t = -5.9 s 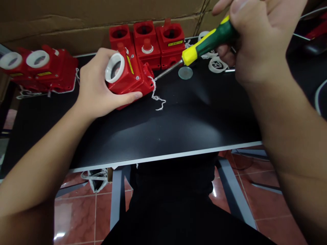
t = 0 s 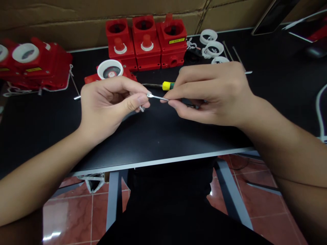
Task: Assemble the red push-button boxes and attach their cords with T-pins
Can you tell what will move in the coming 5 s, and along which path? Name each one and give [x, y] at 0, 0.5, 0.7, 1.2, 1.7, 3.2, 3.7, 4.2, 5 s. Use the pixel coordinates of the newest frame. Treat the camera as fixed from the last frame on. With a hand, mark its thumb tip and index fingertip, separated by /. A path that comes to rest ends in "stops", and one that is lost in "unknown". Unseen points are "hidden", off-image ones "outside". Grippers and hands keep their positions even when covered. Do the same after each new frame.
white cord: [143, 105] [146, 107] [147, 107] [153, 106] [159, 104] [162, 104] [164, 110] [163, 106] [159, 109]
metal T-pin: [160, 99] [159, 108] [162, 113] [182, 109] [169, 115] [166, 115] [168, 114] [169, 112] hidden
left hand: [154, 98]/[151, 99] [158, 109]/[148, 110] [150, 97]/[141, 101] [165, 115]/[152, 107] [160, 112]/[163, 113] [159, 114]/[160, 112] [155, 115]/[159, 120] [160, 117]/[163, 120] [160, 119]/[162, 125]
right hand: [168, 100]/[162, 107] [168, 109]/[165, 113] [171, 112]/[171, 117] [156, 114]/[158, 117] [159, 98]/[162, 105] [171, 94]/[168, 105] [173, 104]/[170, 109] [164, 101]/[164, 104] [162, 115]/[165, 123]

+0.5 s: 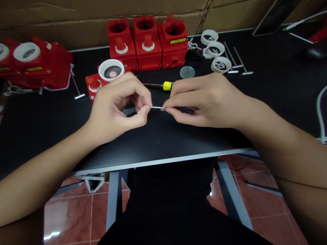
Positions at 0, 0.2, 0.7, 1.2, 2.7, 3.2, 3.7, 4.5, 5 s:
white cord: [147, 107] [148, 107] [154, 106] [160, 104] [163, 104] [165, 110] [163, 106] [160, 109] [158, 112]
metal T-pin: [160, 108] [162, 113] [183, 109] [170, 115] [167, 115] [168, 114] [170, 112] hidden hidden
left hand: [159, 109]/[149, 110] [152, 97]/[143, 101] [166, 115]/[153, 107] [161, 112]/[164, 113] [160, 114]/[161, 112] [156, 115]/[160, 120] [160, 117]/[164, 120] [161, 119]/[162, 125] [159, 117]/[159, 118]
right hand: [168, 109]/[166, 114] [172, 112]/[172, 117] [157, 114]/[159, 117] [160, 98]/[163, 105] [172, 94]/[169, 105] [174, 104]/[171, 109] [165, 101]/[165, 104] [163, 115]/[166, 123] [161, 108]/[161, 115]

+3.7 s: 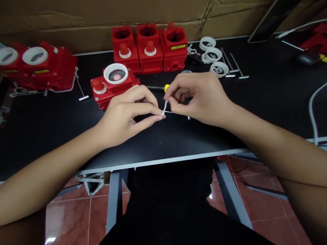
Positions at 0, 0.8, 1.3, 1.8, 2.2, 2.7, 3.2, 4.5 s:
white cord: [165, 107] [162, 110] [160, 113] [161, 109] [157, 108] [158, 107] [157, 105] hidden
metal T-pin: [172, 113] hidden hidden hidden hidden [163, 113] [164, 112] [168, 114]
left hand: [162, 117]/[165, 121] [163, 120]/[164, 125] [161, 118]/[161, 119] [163, 116]/[160, 117] [162, 113]/[156, 115] [163, 112]/[155, 115] [161, 109]/[157, 111] [161, 107]/[157, 114]
right hand: [167, 103]/[166, 105] [165, 115]/[167, 124] [163, 109]/[162, 116] [158, 117]/[165, 109] [153, 117]/[163, 109] [158, 109]/[160, 112] [156, 109]/[155, 113] [149, 108]/[161, 114]

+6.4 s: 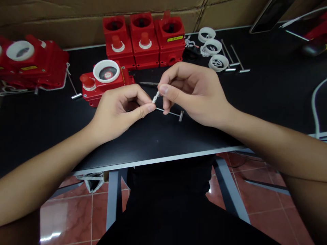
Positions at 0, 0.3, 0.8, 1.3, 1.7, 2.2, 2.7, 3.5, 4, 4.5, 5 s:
red push-button box with white ring: [107, 81] [107, 81] [107, 81] [107, 81] [107, 81] [107, 81] [107, 81] [120, 82] [110, 80] [91, 71] [56, 47]
white cord: [156, 97] [156, 97] [163, 105] [156, 106] [156, 107] [156, 108] [156, 107] [150, 107] [137, 106] [122, 104] [114, 96]
metal T-pin: [171, 113] [170, 113] [179, 119] [175, 115] [175, 114] [169, 113] [170, 112] [169, 110] [156, 108] [141, 104] [124, 99]
left hand: [166, 110]/[150, 111] [167, 110]/[148, 112] [168, 113]/[151, 115] [167, 113]/[149, 115] [168, 114]/[153, 115] [159, 116]/[152, 117] [166, 115]/[149, 117] [129, 91]/[129, 66] [120, 87]/[114, 85] [102, 81]/[93, 62] [104, 75]/[108, 65]
right hand: [150, 104]/[163, 94] [150, 98]/[163, 92] [151, 117]/[152, 115] [155, 112]/[157, 112] [152, 113]/[156, 117] [157, 103]/[156, 110] [158, 105]/[156, 109] [176, 119]/[183, 111] [164, 119]/[169, 113] [159, 115]/[162, 112] [160, 117]/[160, 119]

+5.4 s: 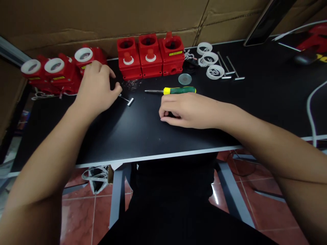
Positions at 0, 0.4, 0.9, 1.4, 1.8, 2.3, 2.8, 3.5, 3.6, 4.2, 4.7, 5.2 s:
white cord: [114, 96] [104, 92] [89, 86] stops
red box base with switch: [132, 75] [132, 75] [132, 75] [132, 75] [132, 75] [131, 75] [132, 77] [133, 78] [132, 84] [135, 92] [143, 107] [156, 116]
red box cover with round opening: [128, 53] [128, 53] [128, 53] [128, 53] [128, 53] [125, 53] [122, 60] [123, 58] [125, 66] [127, 74] [134, 93] [145, 105]
left hand: [122, 87]/[119, 80] [124, 94]/[123, 94] [130, 89]/[124, 58] [128, 88]/[129, 59] [128, 82]/[131, 59] [127, 76]/[122, 45] [124, 78]/[122, 50] [124, 77]/[121, 55] [127, 80]/[125, 60] [127, 93]/[128, 67] [132, 113]/[136, 90] [140, 124]/[151, 103]
right hand: [163, 119]/[164, 121] [163, 119]/[165, 121] [163, 119]/[165, 121] [162, 119]/[165, 122] [161, 120]/[164, 122] [160, 121]/[166, 122] [161, 121]/[166, 122] [161, 121]/[165, 122] [161, 121]/[166, 123] [164, 108]/[165, 110] [175, 91]/[172, 89] [225, 53]/[220, 51]

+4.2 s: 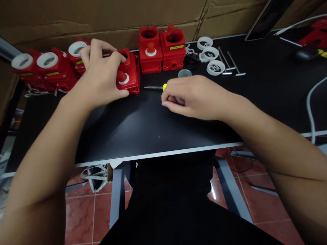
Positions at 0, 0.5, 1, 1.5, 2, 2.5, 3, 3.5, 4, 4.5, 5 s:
green and yellow screwdriver: [165, 87] [174, 85] [178, 83] stops
red box base with switch: [134, 88] [142, 104] [156, 113] [167, 126] [165, 117] [166, 116] [166, 115] [167, 115] [153, 94] stops
red box cover with round opening: [126, 70] [133, 90] [144, 102] [156, 112] [153, 103] [155, 103] [155, 103] [155, 102] [180, 124] [170, 130] [168, 124]
white plastic ring: [216, 67] [216, 67] [216, 67] [216, 67] [215, 67] [215, 68] [213, 76] [204, 98] [218, 71] [175, 103] [179, 102]
left hand: [126, 90]/[127, 62] [131, 110]/[135, 87] [139, 121]/[151, 100] [151, 128]/[159, 108] [153, 123]/[158, 101] [155, 120]/[157, 102] [156, 121]/[160, 103] [154, 121]/[159, 100] [165, 144]/[183, 140] [157, 140]/[176, 133] [161, 130]/[164, 130]
right hand: [164, 105]/[165, 107] [175, 88]/[172, 85] [227, 47]/[221, 46] [214, 60]/[217, 62] [206, 75]/[212, 73] [206, 73]/[213, 69] [203, 83]/[211, 78] [195, 105]/[204, 94] [207, 85]/[208, 69] [173, 116]/[164, 106] [166, 109]/[167, 110]

